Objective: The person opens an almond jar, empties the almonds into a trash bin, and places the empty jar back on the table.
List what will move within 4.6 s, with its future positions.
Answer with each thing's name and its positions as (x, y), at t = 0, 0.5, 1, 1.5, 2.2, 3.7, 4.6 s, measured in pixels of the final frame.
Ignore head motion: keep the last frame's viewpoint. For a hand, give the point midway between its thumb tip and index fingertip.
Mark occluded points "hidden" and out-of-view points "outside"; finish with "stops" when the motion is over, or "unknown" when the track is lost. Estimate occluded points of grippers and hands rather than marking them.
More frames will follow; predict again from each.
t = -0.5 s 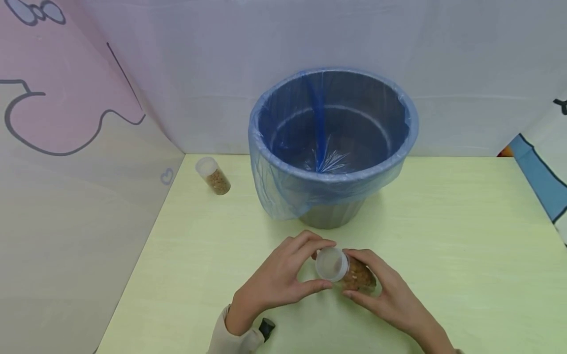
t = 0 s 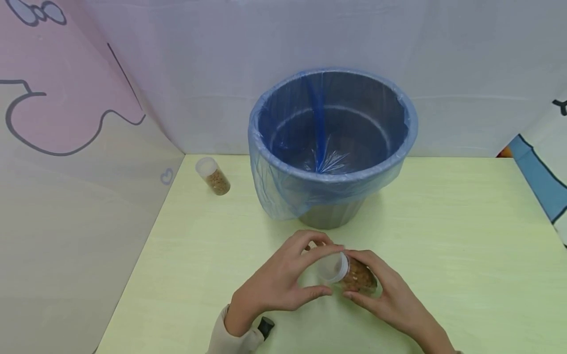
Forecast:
clear jar of almonds: (353, 273) (354, 274) (353, 277) (353, 273) (353, 262) (354, 265) (354, 267)
translucent round jar lid: (332, 266) (331, 268) (330, 272) (329, 263) (327, 251) stops
left hand: (337, 271) (334, 272) (337, 274) (334, 265) (328, 251) (327, 254) (326, 257)
right hand: (343, 275) (343, 276) (342, 279) (343, 275) (343, 264) stops

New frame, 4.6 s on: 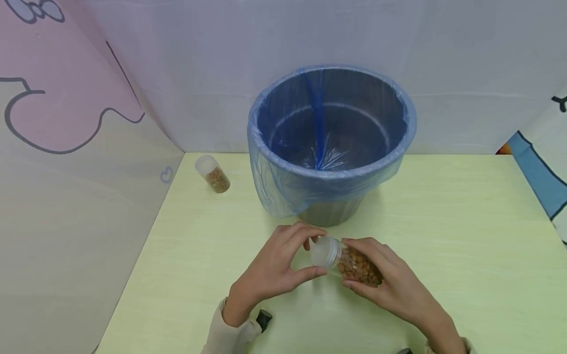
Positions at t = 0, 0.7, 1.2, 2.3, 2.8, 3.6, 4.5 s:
translucent round jar lid: (325, 252) (325, 254) (325, 254) (323, 254) (319, 252) (313, 256) (311, 261)
left hand: (325, 254) (326, 254) (327, 257) (324, 255) (319, 252) (314, 257) (308, 262)

